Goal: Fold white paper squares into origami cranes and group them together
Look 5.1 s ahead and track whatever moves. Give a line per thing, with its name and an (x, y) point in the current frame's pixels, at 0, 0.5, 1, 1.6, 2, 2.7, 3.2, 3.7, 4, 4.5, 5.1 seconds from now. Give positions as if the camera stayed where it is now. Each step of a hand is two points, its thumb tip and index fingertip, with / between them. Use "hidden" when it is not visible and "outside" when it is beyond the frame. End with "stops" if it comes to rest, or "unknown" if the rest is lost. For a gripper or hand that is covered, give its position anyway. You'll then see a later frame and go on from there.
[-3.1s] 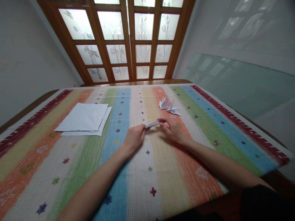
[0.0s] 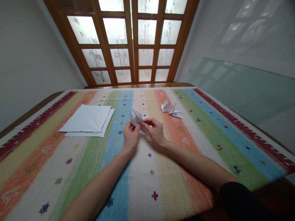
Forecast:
white origami crane: (138, 120) (133, 119) (131, 121) (142, 124) (143, 124) (144, 125) (144, 128) (145, 128) (139, 126) (138, 130) (142, 127)
left hand: (141, 124)/(138, 122) (137, 121)/(133, 120) (136, 119)/(132, 120) (143, 123)/(144, 127) (141, 124)/(142, 131) (144, 128)/(144, 132) (146, 127)/(145, 134) (145, 127)/(144, 133) (139, 124)/(139, 130) (137, 122)/(136, 126) (139, 129)/(139, 125)
right hand: (142, 123)/(142, 122) (136, 129)/(140, 130) (134, 135)/(135, 138) (142, 121)/(144, 126) (141, 122)/(143, 124) (140, 126)/(141, 126) (141, 122)/(144, 127) (149, 114)/(144, 121) (139, 125)/(142, 125) (140, 127)/(141, 123) (145, 126)/(142, 124)

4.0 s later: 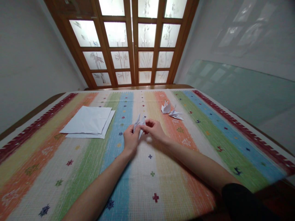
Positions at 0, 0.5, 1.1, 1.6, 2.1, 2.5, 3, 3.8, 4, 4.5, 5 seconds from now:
left hand: (139, 126)/(140, 131) (137, 124)/(137, 128) (139, 130)/(140, 126) (141, 133)/(141, 126) (142, 131)/(141, 128) (141, 129)/(135, 127) (144, 128)/(143, 130) (141, 127)/(139, 126) (142, 129)/(140, 129) (143, 129)/(141, 134) (140, 127)/(136, 127)
right hand: (140, 126)/(142, 126) (140, 129)/(142, 124) (145, 127)/(143, 126) (148, 130)/(144, 126) (143, 130)/(145, 129) (142, 128)/(146, 123) (140, 134)/(140, 125) (143, 133)/(140, 133) (144, 131)/(142, 131) (142, 130)/(148, 128) (142, 129)/(146, 129)

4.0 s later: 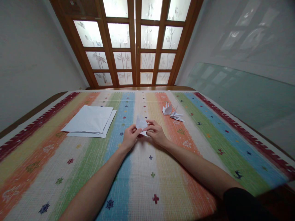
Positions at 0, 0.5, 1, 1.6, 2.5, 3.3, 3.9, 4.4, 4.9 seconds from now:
white origami crane: (142, 125) (143, 123) (142, 123) (143, 125) (143, 124) (145, 126) (144, 137) (143, 134) (144, 132)
left hand: (144, 129)/(141, 129) (144, 130)/(142, 134) (141, 128)/(137, 127) (147, 133)/(142, 131) (144, 131)/(138, 124) (147, 131)/(140, 136) stops
right hand: (145, 132)/(143, 132) (143, 130)/(149, 129) (143, 129)/(147, 130) (142, 135)/(145, 133) (144, 130)/(145, 125) (145, 131)/(148, 132) (145, 131)/(148, 138) (146, 134)/(145, 137) (146, 135)/(145, 136)

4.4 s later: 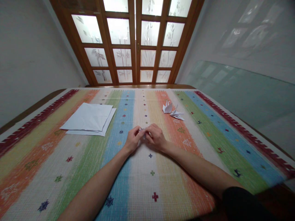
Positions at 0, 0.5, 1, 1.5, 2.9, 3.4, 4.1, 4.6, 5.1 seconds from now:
white origami crane: (143, 133) (143, 131) (143, 126) (141, 122) (139, 125) (138, 129) (142, 134) stops
left hand: (145, 130)/(142, 136) (143, 131)/(140, 135) (137, 125)/(134, 128) (129, 120)/(127, 123) (128, 120)/(124, 119) (139, 127)/(134, 121) (144, 130)/(145, 131) stops
right hand: (146, 132)/(144, 135) (146, 133)/(145, 134) (150, 120)/(151, 125) (151, 119)/(155, 119) (149, 130)/(148, 133) (141, 134)/(142, 139) (148, 130)/(142, 130) (147, 129)/(144, 131) (147, 129)/(145, 131)

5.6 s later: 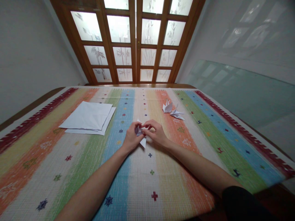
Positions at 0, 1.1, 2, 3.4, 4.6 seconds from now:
white origami crane: (141, 133) (145, 127) (183, 111) stops
white paper square: (88, 115) (88, 115) (88, 115) (114, 118) (143, 127)
left hand: (144, 133)/(142, 125) (147, 136)/(138, 118) (146, 133)/(138, 119) (128, 129)/(128, 130) (130, 132)/(129, 125)
right hand: (143, 129)/(142, 128) (148, 122)/(149, 123) (186, 110)/(191, 108) (163, 122)/(172, 111) (157, 127)/(157, 124)

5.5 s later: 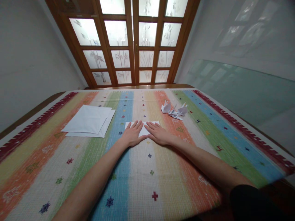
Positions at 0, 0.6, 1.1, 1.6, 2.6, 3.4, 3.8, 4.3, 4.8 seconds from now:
white paper square: (143, 130) (144, 130) (144, 130) (142, 118) (139, 126) (140, 125) (146, 124) (143, 130) (144, 130)
left hand: (148, 136)/(144, 124) (141, 136)/(138, 123) (142, 138)/(141, 123) (137, 125)/(138, 127) (143, 134)/(144, 134) (144, 131)/(149, 125) (138, 122)/(129, 113) (137, 135)/(141, 138) (142, 135)/(146, 132)
right hand: (147, 136)/(144, 127) (162, 137)/(160, 134) (157, 138)/(157, 139) (155, 135)/(156, 125) (154, 132)/(154, 135) (162, 125)/(161, 122) (157, 133)/(154, 128) (154, 132)/(152, 133) (156, 130)/(155, 128)

